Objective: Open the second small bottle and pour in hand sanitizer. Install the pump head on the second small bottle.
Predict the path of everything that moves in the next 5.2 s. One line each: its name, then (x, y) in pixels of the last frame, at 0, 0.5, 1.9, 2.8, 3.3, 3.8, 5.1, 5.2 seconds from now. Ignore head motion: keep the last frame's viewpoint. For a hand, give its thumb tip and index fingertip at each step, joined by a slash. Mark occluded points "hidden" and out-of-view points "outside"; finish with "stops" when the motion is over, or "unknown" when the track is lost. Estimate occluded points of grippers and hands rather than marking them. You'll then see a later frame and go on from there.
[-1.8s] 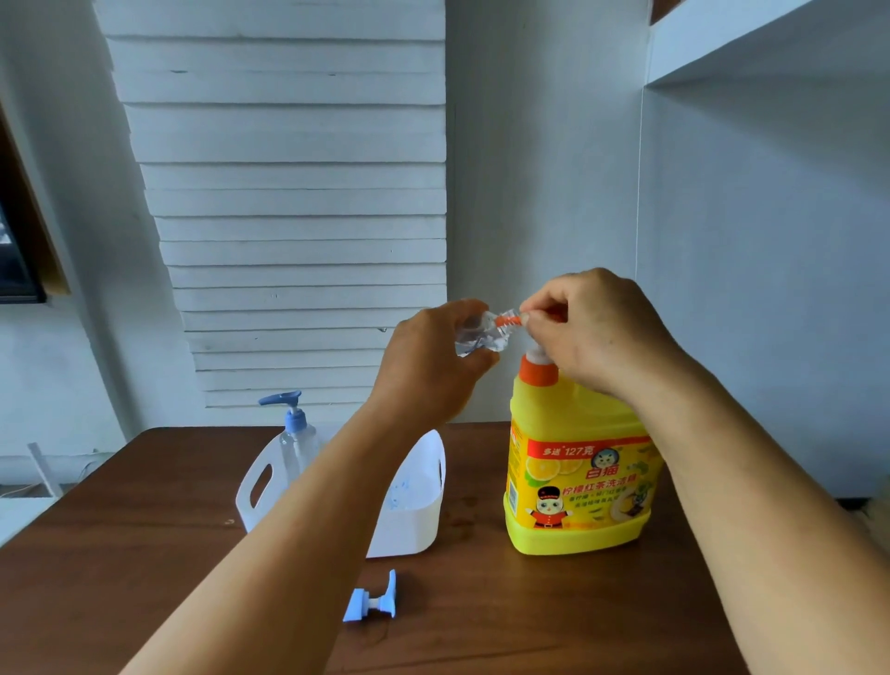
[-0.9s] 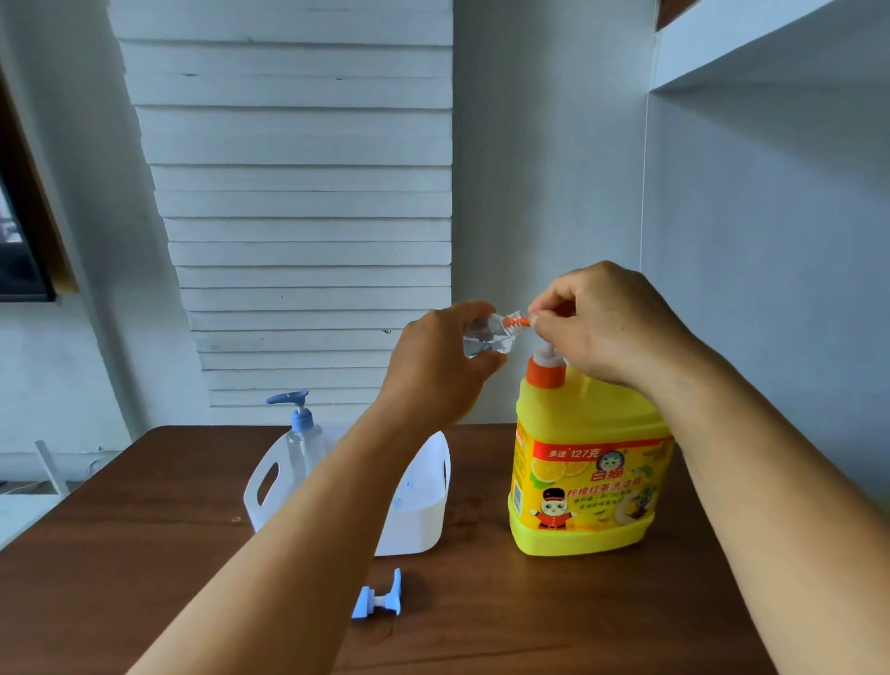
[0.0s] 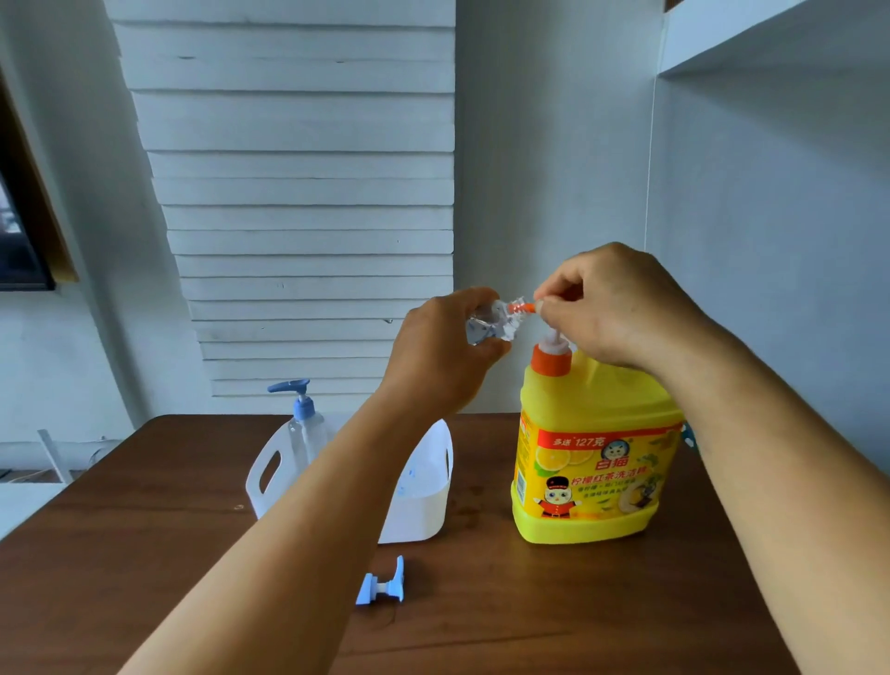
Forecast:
small clear plastic bottle: (487, 323) (486, 325) (493, 358) (294, 525) (282, 568) (304, 571) stops
blue pump head: (381, 586) (381, 586) (381, 586) (381, 586) (374, 575) (371, 483) (292, 520) (304, 500)
left hand: (509, 334)/(505, 300) (508, 334)/(501, 301) (517, 357)/(490, 334) (317, 525)/(292, 488) (305, 574)/(279, 533) (320, 573)/(299, 531) (320, 575)/(311, 535) (321, 576)/(310, 532)
right hand: (548, 302)/(539, 312) (549, 302)/(541, 312) (544, 284)/(534, 306) (335, 531)/(328, 508) (362, 586)/(355, 560) (338, 482)/(342, 489) (262, 545)/(288, 536) (263, 537)/(303, 524)

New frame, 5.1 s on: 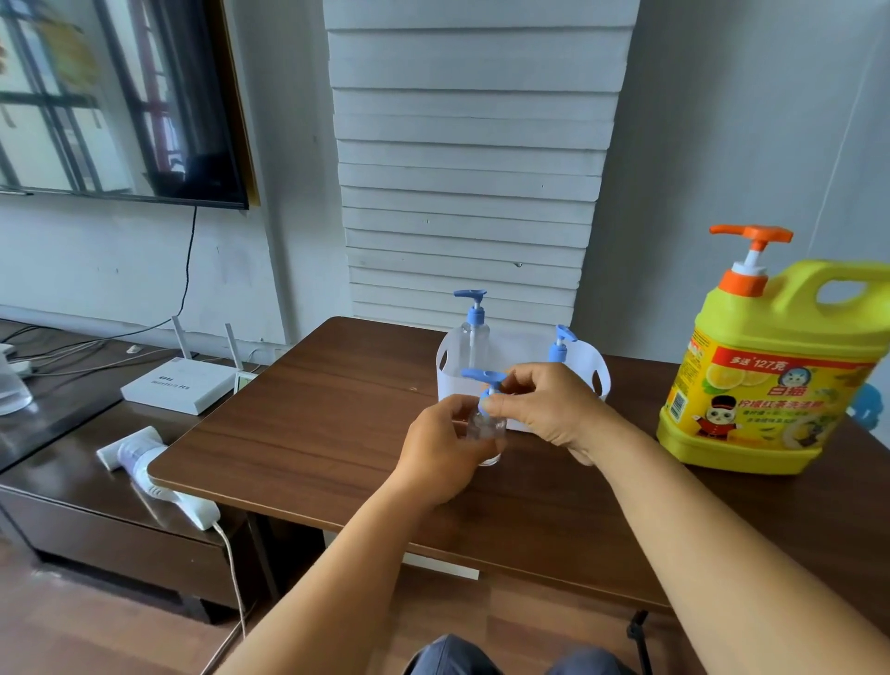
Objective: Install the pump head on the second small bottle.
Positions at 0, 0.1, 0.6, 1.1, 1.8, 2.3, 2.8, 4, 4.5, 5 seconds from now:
small clear plastic bottle: (487, 436) (489, 433) (510, 422) (516, 414) (522, 412) (511, 364) (519, 380) hidden hidden hidden
blue pump head: (488, 390) (497, 377) (516, 370) (522, 362) (533, 365) (526, 351) (520, 341) hidden hidden hidden
small clear plastic bottle: (556, 376) (556, 376) (556, 376) (556, 376) (556, 376) (556, 376) (556, 371) (573, 391) (576, 396) (628, 392)
blue pump head: (559, 345) (559, 345) (559, 345) (559, 345) (559, 345) (559, 345) (566, 331) (577, 320) (588, 324) (577, 320)
left hand: (504, 437)/(492, 409) (506, 437)/(493, 406) (526, 431)/(511, 397) (542, 415)/(514, 390) (539, 329)/(538, 336) (527, 303)/(524, 313) (536, 333)/(525, 323) (593, 336)/(584, 357) (609, 338)/(602, 341) (578, 325)/(579, 320)
right hand: (470, 401)/(490, 398) (473, 394)/(497, 394) (492, 396)/(491, 383) (495, 385)/(513, 374) (499, 376)/(511, 370) (572, 326)/(573, 298) (569, 316)/(559, 316) (542, 384)/(559, 365) (545, 391)/(563, 371) (606, 389)/(624, 393)

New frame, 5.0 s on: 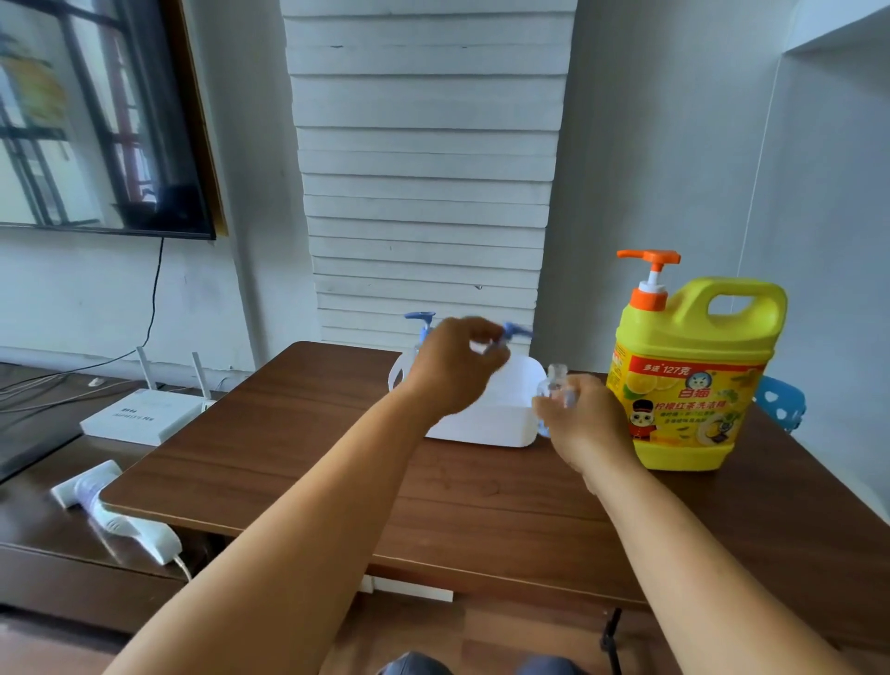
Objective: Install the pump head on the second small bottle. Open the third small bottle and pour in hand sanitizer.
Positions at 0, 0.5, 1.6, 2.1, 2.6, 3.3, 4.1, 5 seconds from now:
small clear plastic bottle: (555, 399) (545, 403) (584, 282) (601, 268) (601, 274) (604, 267) (602, 270) (602, 277)
blue pump head: (501, 335) (495, 472) stops
left hand: (505, 341)/(507, 336) (495, 486)/(498, 460) (593, 298)/(581, 266) (606, 277)/(602, 244) (607, 283)/(603, 248) (608, 277)/(604, 240) (610, 281)/(610, 248) (609, 288)/(610, 258)
right hand: (537, 398)/(552, 401) (528, 403)/(549, 378) (650, 233)/(645, 225) (651, 238)/(644, 249) (644, 252)/(641, 262) (648, 257)/(649, 263) (651, 258)/(645, 268) (647, 262)/(643, 273)

